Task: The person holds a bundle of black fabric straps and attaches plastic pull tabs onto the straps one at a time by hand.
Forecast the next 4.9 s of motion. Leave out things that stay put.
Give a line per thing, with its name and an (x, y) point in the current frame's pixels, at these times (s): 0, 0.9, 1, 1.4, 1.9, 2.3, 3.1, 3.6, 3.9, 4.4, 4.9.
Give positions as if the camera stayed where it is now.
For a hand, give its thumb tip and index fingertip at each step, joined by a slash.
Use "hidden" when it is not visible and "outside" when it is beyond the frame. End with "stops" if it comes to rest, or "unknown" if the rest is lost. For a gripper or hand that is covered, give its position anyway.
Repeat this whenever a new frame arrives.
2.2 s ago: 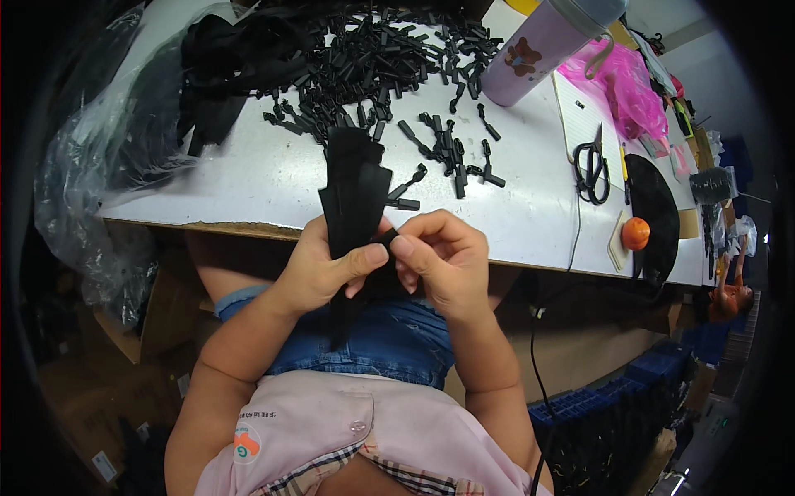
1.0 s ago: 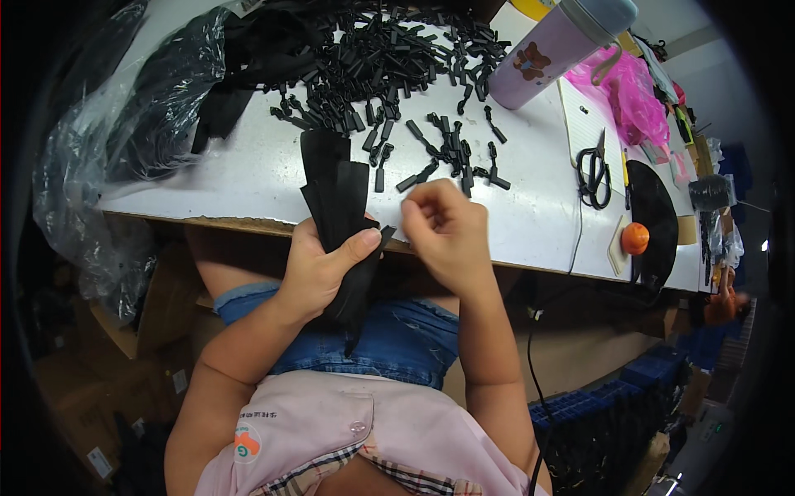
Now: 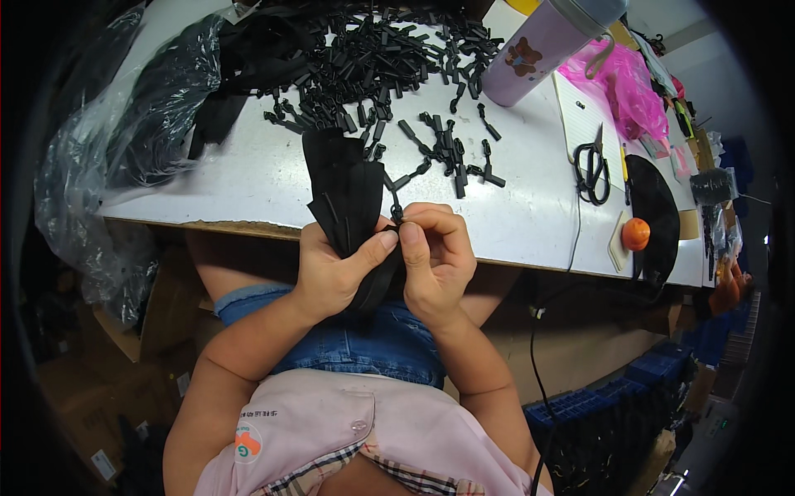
bundle of black fabric straps: (350, 213) (340, 219) (341, 219) (341, 222) (339, 235) (360, 243) (352, 238) (351, 208) (352, 212) (346, 281) (348, 214)
black plastic pull tab: (396, 208) hidden hidden hidden (394, 240) (399, 233) (396, 237) hidden hidden hidden hidden
black plastic pull tab: (410, 176) (410, 176) (410, 176) (410, 176) (410, 176) (410, 176) (410, 176) (410, 176) (410, 176) (410, 176) (406, 195)
left hand: (388, 236)/(388, 226) (383, 243)/(386, 224) (384, 244)/(385, 225) (380, 242)/(385, 221) (381, 260)/(384, 241) (383, 270)/(385, 254) (385, 266)/(390, 251) (367, 222)/(376, 235) (379, 260)/(385, 235) (375, 255)/(373, 246) (369, 231)/(377, 224)
right hand: (406, 229)/(409, 221) (402, 247)/(405, 243) (401, 244)/(404, 241) (398, 247)/(394, 246) (395, 258)/(402, 251) (398, 261)/(401, 244) (401, 268)/(403, 250) (382, 252)/(386, 219) (386, 256)/(393, 247) (391, 246)/(386, 250) (428, 167)/(441, 164)

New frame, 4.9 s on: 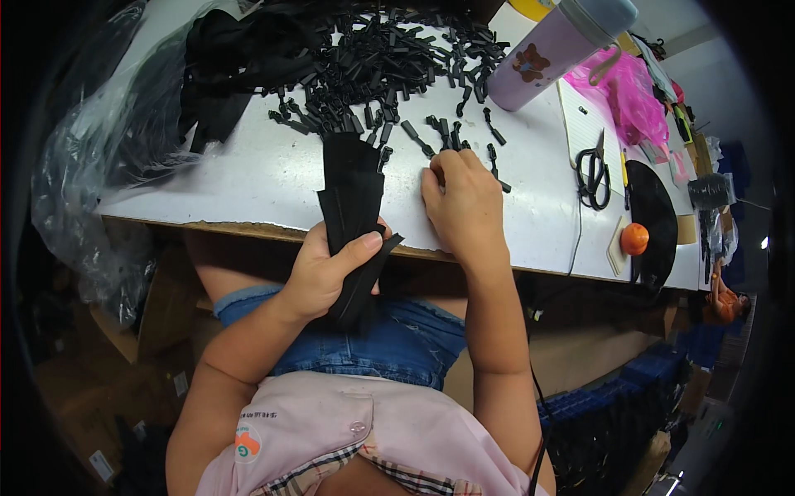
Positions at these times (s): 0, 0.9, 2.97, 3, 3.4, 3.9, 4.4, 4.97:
bundle of black fabric straps: (354, 217) (372, 216) (351, 212) (348, 212) (373, 221) (366, 264) (365, 215) (379, 210)
black plastic pull tab: (414, 198) (408, 234) hidden hidden hidden hidden hidden hidden
black plastic pull tab: (503, 186) (503, 186) (503, 186) (503, 186) (503, 186) (503, 186) (470, 195) (426, 209)
left hand: (376, 234)/(383, 228) (405, 244)/(404, 233) (382, 229)/(386, 229) (380, 228)/(383, 228) (389, 252)/(386, 249) (394, 258)/(393, 243) (389, 223)/(396, 219) (409, 232)/(410, 229)
right hand: (433, 170)/(446, 168) (426, 236)/(417, 235) (396, 252)/(401, 244) (390, 261)/(395, 251) (401, 232)/(416, 197) (406, 246)/(399, 251) (487, 186)/(488, 172) (427, 229)/(428, 216)

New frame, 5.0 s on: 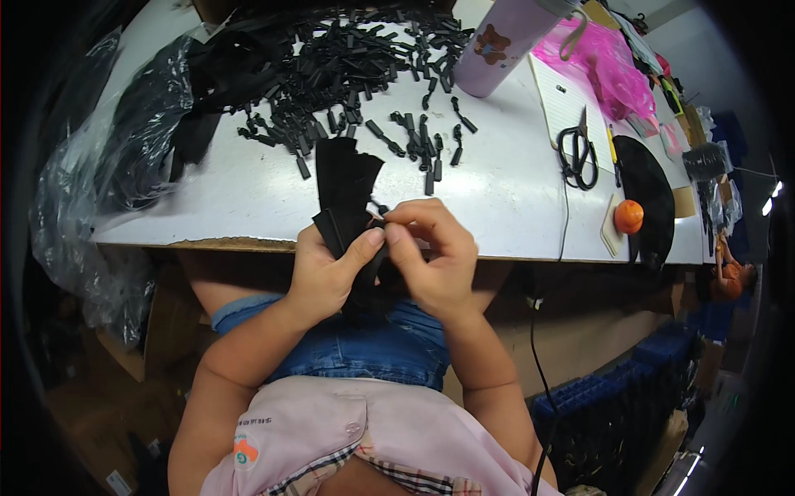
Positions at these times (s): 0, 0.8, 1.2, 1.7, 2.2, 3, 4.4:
bundle of black fabric straps: (347, 213) (306, 223) (298, 222) (302, 216) (296, 216) (290, 225) hidden
left hand: (378, 232)/(381, 229) (339, 228)/(337, 205) (326, 218)/(329, 193) (328, 217)/(327, 197) (325, 221)/(329, 201) (318, 228)/(318, 208) (532, 397)/(528, 401)
right hand: (396, 227)/(396, 213) (375, 242)/(374, 232) (365, 235)/(372, 222) (364, 230)/(373, 232) (360, 232)/(367, 239) (352, 248)/(359, 248) unknown

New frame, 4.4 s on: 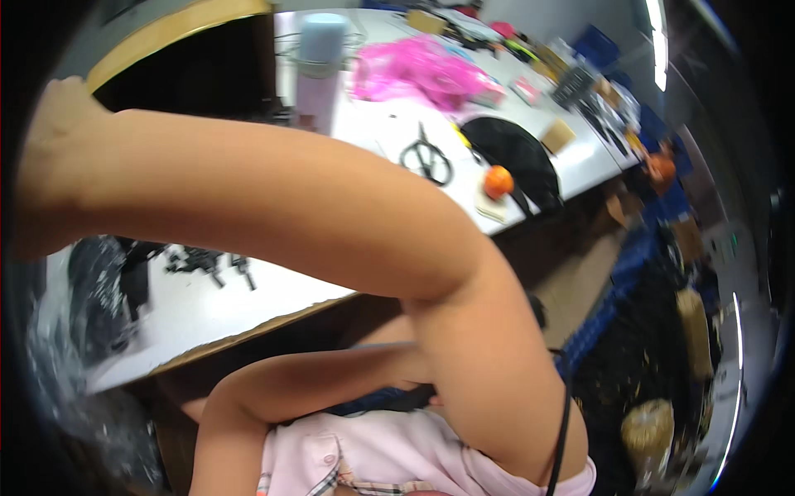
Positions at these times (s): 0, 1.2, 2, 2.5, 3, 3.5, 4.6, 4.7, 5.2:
bundle of black fabric straps: hidden (400, 429) (398, 432) (377, 324) (242, 315) (260, 305) (243, 334) (237, 319) (245, 311)
left hand: (472, 372)/(473, 377) (471, 432)/(476, 435) (475, 415)/(485, 407) (389, 335)/(382, 354) (250, 321)/(273, 324) (291, 334)/(297, 330) (273, 334)/(270, 328) (259, 322)/(267, 321) (266, 317)/(268, 310)

